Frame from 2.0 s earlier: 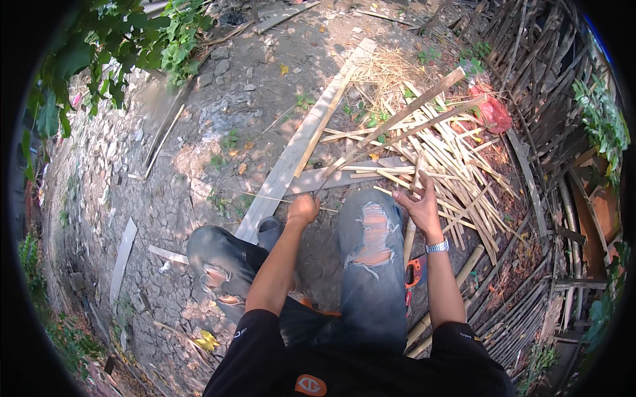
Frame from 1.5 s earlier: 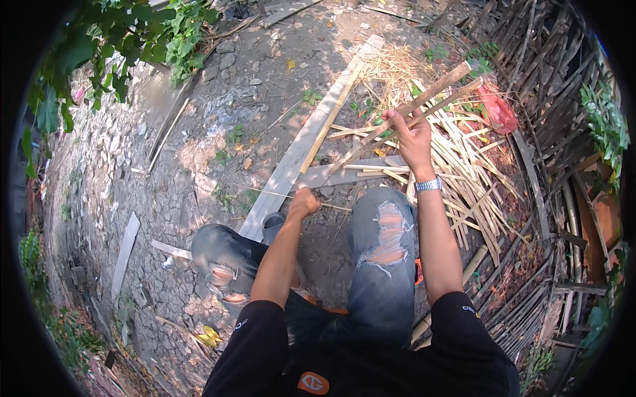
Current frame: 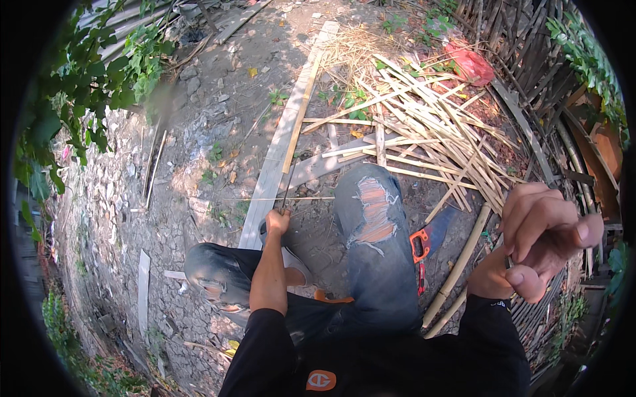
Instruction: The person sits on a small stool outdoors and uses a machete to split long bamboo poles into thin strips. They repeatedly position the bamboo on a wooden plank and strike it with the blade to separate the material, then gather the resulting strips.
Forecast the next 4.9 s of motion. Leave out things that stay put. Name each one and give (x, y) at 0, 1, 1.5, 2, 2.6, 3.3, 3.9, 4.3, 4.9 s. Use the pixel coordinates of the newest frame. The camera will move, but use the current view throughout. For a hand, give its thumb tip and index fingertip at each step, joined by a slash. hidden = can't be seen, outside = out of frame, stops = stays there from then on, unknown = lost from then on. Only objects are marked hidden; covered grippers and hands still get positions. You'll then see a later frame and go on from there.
machete with wooden handle: (287, 189) (290, 191) (304, 119) (353, 130) (360, 117) (348, 121) (352, 113) (360, 116) (443, 125)
long flat bamboo slat: (301, 112) (301, 112) (301, 112) (301, 112) (301, 116) (245, 98) (222, 171) (213, 182) (235, 155)
left hand: (288, 210)/(282, 215) (291, 213)/(283, 218) (308, 154)/(322, 162) (328, 148)/(338, 170) (289, 179)/(283, 171) (193, 113)/(195, 112) (161, 134)/(155, 136) (112, 158)/(117, 152) (150, 98)/(174, 116)
right hand: (500, 284)/(574, 234) (419, 325)/(480, 313) (361, 155)/(358, 123) (395, 170)/(387, 139) (399, 166)/(391, 134) (382, 160)/(373, 132) (374, 135)/(372, 119) (387, 149)/(383, 121) (389, 146)/(350, 150)

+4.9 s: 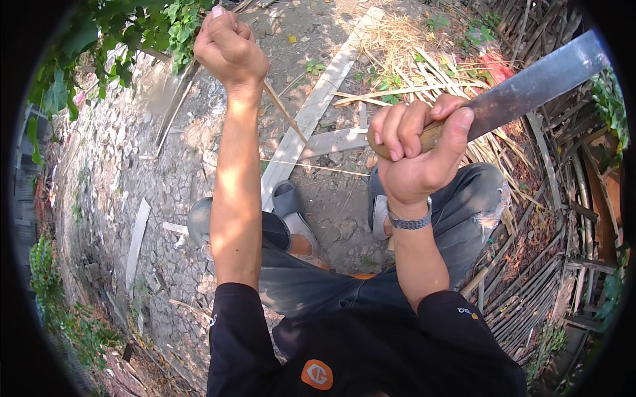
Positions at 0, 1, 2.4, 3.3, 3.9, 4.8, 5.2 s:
machete with wooden handle: (507, 101) (519, 67) (391, 35) (338, 129) (326, 176) (335, 128) (364, 63)
long flat bamboo slat: (276, 101) (293, 93) (289, 89) (298, 80) (283, 120) (258, 95) (288, 82)
left hand: (219, 11)/(238, 36) (242, 13)/(257, 24) outside/(263, 5) outside/(260, 10) outside/(264, 18) (195, 29)/(212, 32) (276, 25)/(273, 17)
right hand: (458, 108)/(422, 104) (427, 78)/(410, 85) (364, 73)/(375, 83) (335, 168)/(334, 168) (324, 203)/(325, 205) (326, 166)/(329, 162) (372, 140)/(369, 122)

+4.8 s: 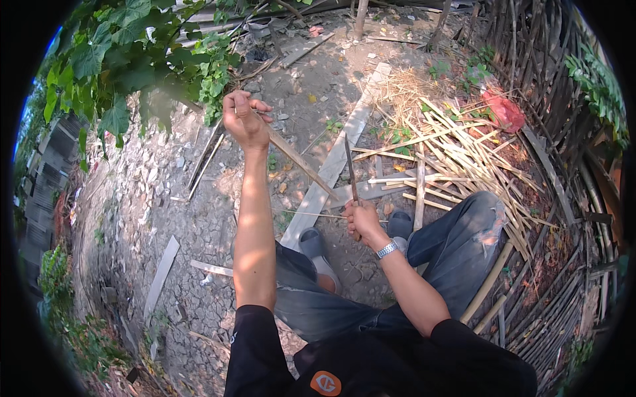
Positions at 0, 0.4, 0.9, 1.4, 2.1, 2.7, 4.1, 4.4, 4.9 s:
machete with wooden handle: (352, 179) (366, 124) (342, 95) (339, 105) (339, 101) (341, 99) (359, 117) (322, 130) (328, 145)
long flat bamboo slat: (288, 151) (312, 141) (334, 123) (335, 131) (338, 130) (339, 131) (367, 129) (347, 144) (345, 139)
left hand: (240, 95)/(252, 98) (301, 95)/(298, 88) (333, 91)/(331, 84) (338, 92)/(337, 88) (340, 93)/(340, 90) (343, 95)/(343, 92) (359, 197)/(326, 171) (348, 190)/(345, 189) (348, 210)/(351, 210)
right hand: (346, 211)/(348, 208) (376, 181)/(374, 169) (358, 161)/(360, 133) (353, 155)/(356, 129) (350, 153)/(351, 125) (348, 150)/(351, 125) (334, 163)/(344, 166) (453, 161)/(449, 145) (416, 270)/(424, 270)

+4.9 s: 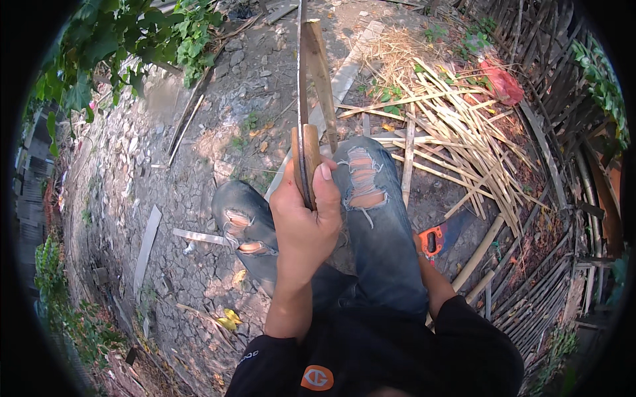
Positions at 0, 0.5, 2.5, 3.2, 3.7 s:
machete with wooden handle: (302, 94) (302, 89) (332, 72) (335, 97) (326, 105)
thick round bamboo pole: (408, 164) (381, 169) hidden (588, 139) (540, 85)
long flat bamboo slat: (323, 87) (285, 101) (352, 69) (351, 78) (339, 80)
left hand: (325, 170)/(330, 171) (328, 172)/(324, 173) (290, 87)/(290, 105) (303, 112)/(305, 127) (301, 118)/(304, 129)
right hand: (403, 237)/(411, 237) (428, 200)/(430, 207) unknown

